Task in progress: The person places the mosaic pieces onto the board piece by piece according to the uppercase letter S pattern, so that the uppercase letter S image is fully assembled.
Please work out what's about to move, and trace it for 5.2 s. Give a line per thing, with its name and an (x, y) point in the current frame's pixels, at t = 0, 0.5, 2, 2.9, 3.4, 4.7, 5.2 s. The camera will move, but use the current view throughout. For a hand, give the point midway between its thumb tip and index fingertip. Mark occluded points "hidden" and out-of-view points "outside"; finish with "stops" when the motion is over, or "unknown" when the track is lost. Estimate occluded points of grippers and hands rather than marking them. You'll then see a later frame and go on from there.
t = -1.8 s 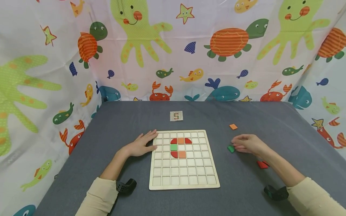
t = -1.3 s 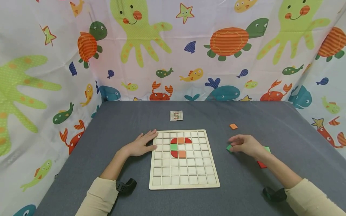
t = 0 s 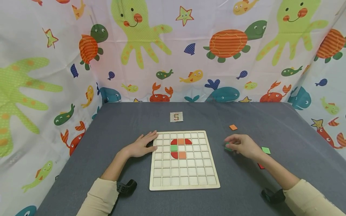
dark green quarter-circle tile: (228, 149) (219, 147) (194, 153) (190, 155) stops
right hand: (226, 143) (218, 144) (193, 150) (189, 152) (188, 151) (205, 140) (216, 138)

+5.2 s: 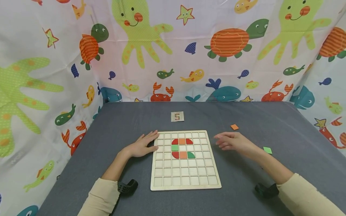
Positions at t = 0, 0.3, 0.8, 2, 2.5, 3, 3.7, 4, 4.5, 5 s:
light green square tile: (268, 150) (268, 150) (268, 150) (268, 150) (268, 150) (268, 150) (268, 149) (268, 148) (265, 147) (260, 145)
right hand: (217, 137) (225, 136) (238, 132) (262, 139) (267, 144) (268, 147) (266, 149) (266, 149) (263, 145) (258, 143)

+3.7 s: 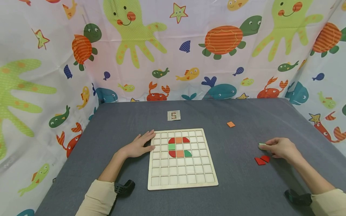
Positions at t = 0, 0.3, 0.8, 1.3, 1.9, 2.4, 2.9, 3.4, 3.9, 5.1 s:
light green square tile: (263, 145) (263, 145) (260, 144) (255, 142) (244, 142) (232, 145) (217, 148) (207, 152) (198, 156) (190, 160)
right hand: (262, 146) (262, 146) (259, 142) (253, 140) (243, 140) (231, 143) (217, 147) (209, 149) (199, 154) (190, 157)

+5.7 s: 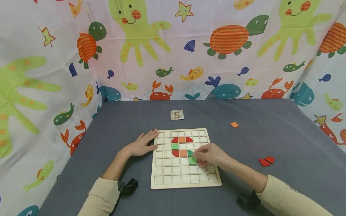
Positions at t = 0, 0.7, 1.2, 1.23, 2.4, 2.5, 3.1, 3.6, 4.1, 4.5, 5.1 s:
right hand: (194, 155) (195, 153) (209, 145) (210, 145) (242, 140) (245, 139) (256, 140) (265, 146) (268, 155) (268, 157) (267, 158)

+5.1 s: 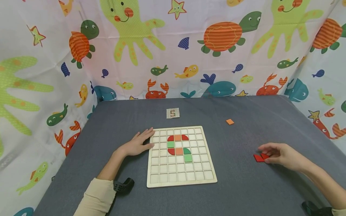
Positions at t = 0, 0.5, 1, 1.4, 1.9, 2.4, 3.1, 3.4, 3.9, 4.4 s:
red quarter-circle tile: (264, 156) (268, 153) (260, 149) (248, 148) (235, 150) (223, 151) (209, 156) (204, 157) (197, 161) (194, 165)
right hand: (261, 154) (263, 152) (259, 148) (248, 147) (233, 147) (223, 149) (210, 153) (205, 155) (199, 158) (195, 162)

